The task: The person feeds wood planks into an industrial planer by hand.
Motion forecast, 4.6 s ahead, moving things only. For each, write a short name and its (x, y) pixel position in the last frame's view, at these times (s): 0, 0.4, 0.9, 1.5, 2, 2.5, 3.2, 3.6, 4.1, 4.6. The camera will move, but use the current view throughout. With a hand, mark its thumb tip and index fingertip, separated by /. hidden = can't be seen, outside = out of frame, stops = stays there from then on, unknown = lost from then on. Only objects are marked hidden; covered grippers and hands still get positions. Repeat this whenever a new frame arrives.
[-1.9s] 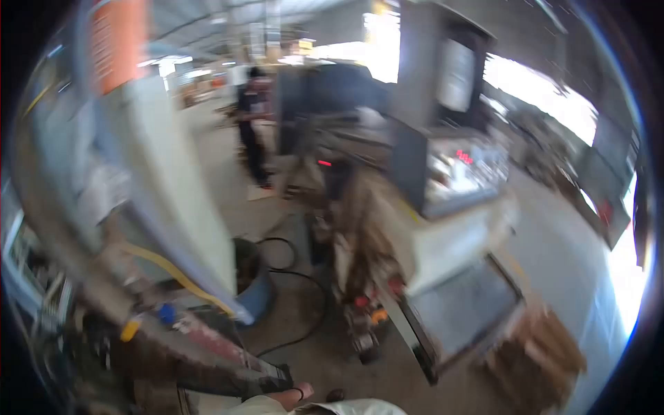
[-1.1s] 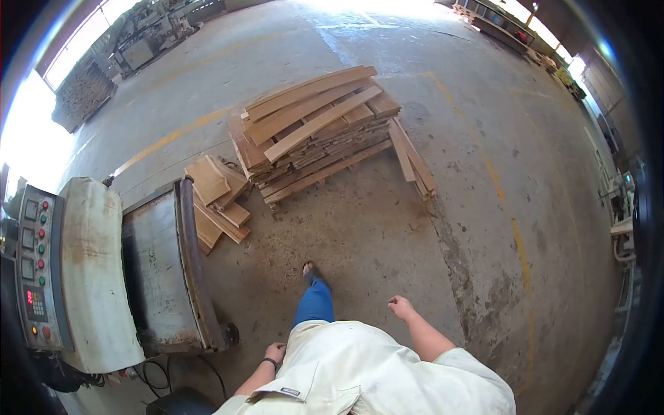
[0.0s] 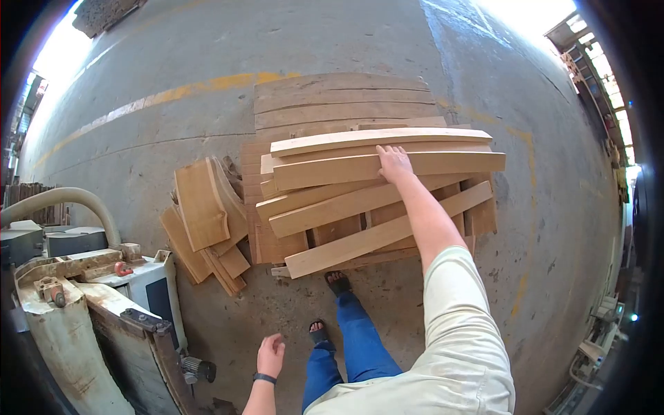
long wooden plank: (389, 166) (382, 224) (375, 291) (301, 347) outside outside outside outside outside outside
long wooden plank: (379, 136) (379, 136) (379, 136) (322, 102) (320, 402) outside outside (198, 413) (203, 392) (179, 374)
left hand: (282, 345)/(279, 337) (328, 267)/(316, 229) (318, 360)/(304, 337) outside outside outside outside outside outside outside
right hand: (381, 169)/(379, 147) (383, 231)/(371, 224) (332, 187)/(321, 157) (348, 132)/(339, 94) outside outside outside outside outside (219, 408)/(221, 394)

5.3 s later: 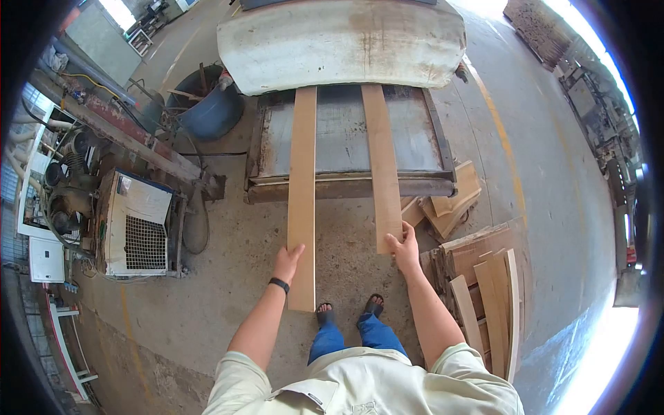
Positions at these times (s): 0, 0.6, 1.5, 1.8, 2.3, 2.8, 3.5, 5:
long wooden plank: (302, 197) (294, 226) (306, 173) (311, 156) (313, 114) stops
long wooden plank: (383, 168) (377, 156) (382, 125) (382, 125) (382, 125) (382, 125) (382, 125) hidden
long wooden plank: (467, 311) (467, 311) (467, 311) (467, 311) (467, 311) (491, 352) (447, 350) (304, 280)
long wooden plank: (514, 311) (514, 311) (514, 311) (514, 311) (514, 311) (514, 311) (509, 319) (434, 272)
left hand: (302, 245)/(298, 245) (278, 305)/(282, 307) (303, 257)/(297, 225) (306, 227)/(309, 208) (426, 272)/(437, 258) (463, 324)/(457, 311) (421, 329)/(414, 316) (273, 334)/(272, 337)
right hand: (387, 237)/(401, 223) (376, 209)/(395, 194) (347, 278)/(356, 269) (397, 335)/(399, 334) (469, 327)/(457, 324) (461, 334)/(454, 328) (506, 353)/(516, 343) (443, 291)/(438, 288)

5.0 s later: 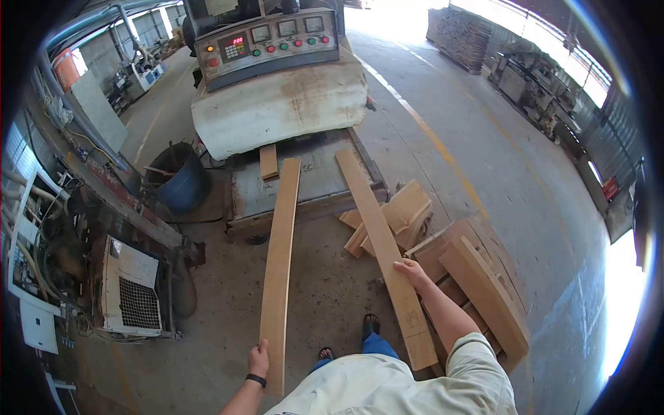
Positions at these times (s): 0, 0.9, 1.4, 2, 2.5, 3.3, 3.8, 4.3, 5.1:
long wooden plank: (278, 275) (295, 194) (291, 173) (287, 161) (280, 157) stops
long wooden plank: (389, 259) (347, 186) (339, 175) (337, 174) (328, 161) stops
long wooden plank: (482, 301) (482, 301) (482, 301) (482, 301) (482, 301) (468, 312) (452, 268) (346, 248) (310, 283)
long wooden plank: (485, 291) (485, 291) (485, 291) (485, 291) (485, 291) (475, 303) (462, 263) (360, 241) (336, 270)
left hand: (264, 339)/(265, 347) (313, 255)/(303, 239) (305, 207)/(294, 194) (298, 180)/(286, 168) (319, 250)/(317, 240) (383, 300)/(381, 296) (376, 317)/(372, 312) (380, 319)/(373, 305) (339, 316)/(336, 313)
right hand: (395, 263)/(392, 265) (361, 249)/(362, 224) (348, 224)/(348, 205) (343, 204)/(345, 189) (423, 226)/(438, 212) (483, 318)/(486, 308) (469, 280)/(466, 276) (355, 226)/(352, 227) (376, 301)/(377, 303)

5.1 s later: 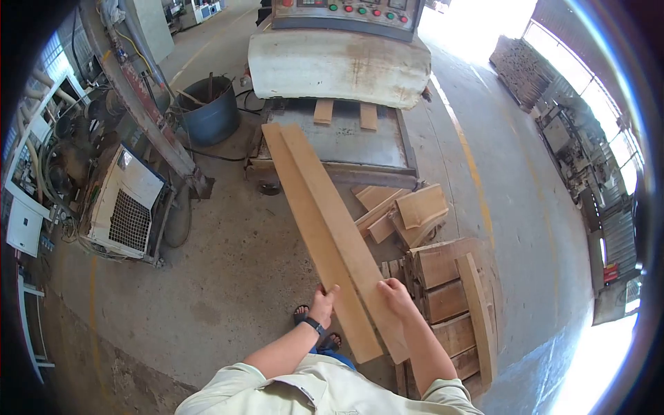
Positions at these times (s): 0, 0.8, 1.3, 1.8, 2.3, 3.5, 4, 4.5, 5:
long wooden plank: (316, 244) (275, 199) (271, 177) (255, 208) (263, 195) (279, 142) (282, 134) (282, 130) (282, 123)
long wooden plank: (348, 239) (355, 203) (345, 182) (362, 214) (362, 210) (359, 195) (379, 192) (362, 146) (360, 138)
left hand: (338, 286)/(334, 282) (271, 228)/(265, 229) (265, 266)/(251, 235) (232, 321)/(226, 299) (244, 266)/(242, 263) (278, 185)/(275, 167) (282, 170)/(279, 153) (286, 156)/(283, 141) (290, 143)/(286, 128)
right hand: (379, 282)/(378, 285) (365, 241)/(365, 244) (348, 251)/(345, 251) (373, 302)/(366, 304) (389, 291)/(367, 292) (377, 285)/(353, 282) (377, 284)/(393, 262) (356, 175)/(368, 163) (357, 165)/(370, 157)

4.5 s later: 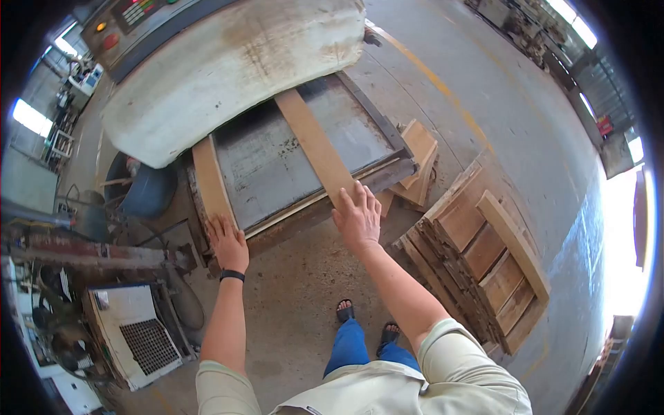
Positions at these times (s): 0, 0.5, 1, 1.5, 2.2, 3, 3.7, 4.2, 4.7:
long wooden plank: (213, 192) (208, 179) (202, 164) (202, 164) (202, 164) (202, 164) hidden hidden hidden
long wooden plank: (322, 156) (310, 143) stops
long wooden plank: (515, 247) (515, 247) (515, 247) (513, 253) (487, 237) (340, 261) (313, 293) (286, 269) (274, 316)
long wooden plank: hidden (525, 242) (525, 242) (524, 243) (495, 231) (346, 247) (364, 273) (336, 256) (348, 268)
left hand: (238, 231)/(221, 214) (232, 206)/(215, 191) (376, 331)/(375, 320) (426, 336)/(420, 327) (420, 346)/(410, 340) (414, 345)/(389, 329) (335, 375)/(361, 348) (316, 345)/(322, 338) (296, 394)/(327, 385)
right hand: (339, 212)/(345, 189) (333, 198)/(343, 177) (503, 271)/(519, 252) (526, 265)/(537, 245) (515, 283)/(520, 274) (343, 280)/(359, 247) (394, 314)/(383, 311) (370, 299)/(357, 295) (385, 341)/(377, 314)

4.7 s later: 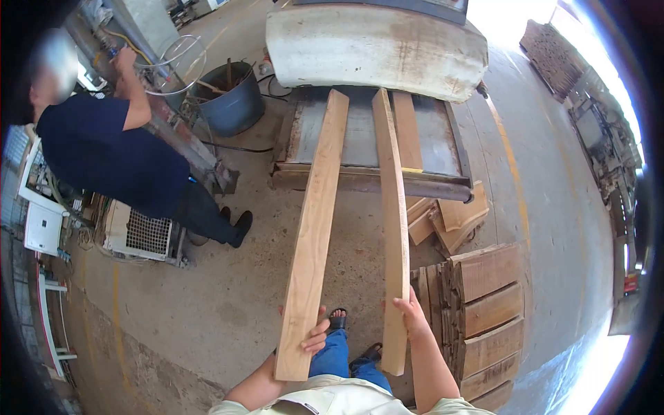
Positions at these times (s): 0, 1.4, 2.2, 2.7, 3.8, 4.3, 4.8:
long wooden plank: (313, 233) (334, 154) (344, 142) (346, 121) (346, 102) (379, 119) hidden
long wooden plank: (394, 228) (381, 186) (411, 236) (387, 185) (382, 129) (389, 140) hidden
left hand: (288, 309)/(326, 311) (334, 229)/(336, 205) (341, 188)/(343, 168) (345, 168)/(345, 151) (345, 134)/(345, 119) (371, 141)/(372, 129) (406, 361)/(410, 360)
right hand: (395, 301)/(395, 281) (369, 301)/(383, 268) (439, 368)/(420, 341) (391, 277)/(390, 272) (382, 163)/(386, 154) (419, 210)/(431, 202) outside

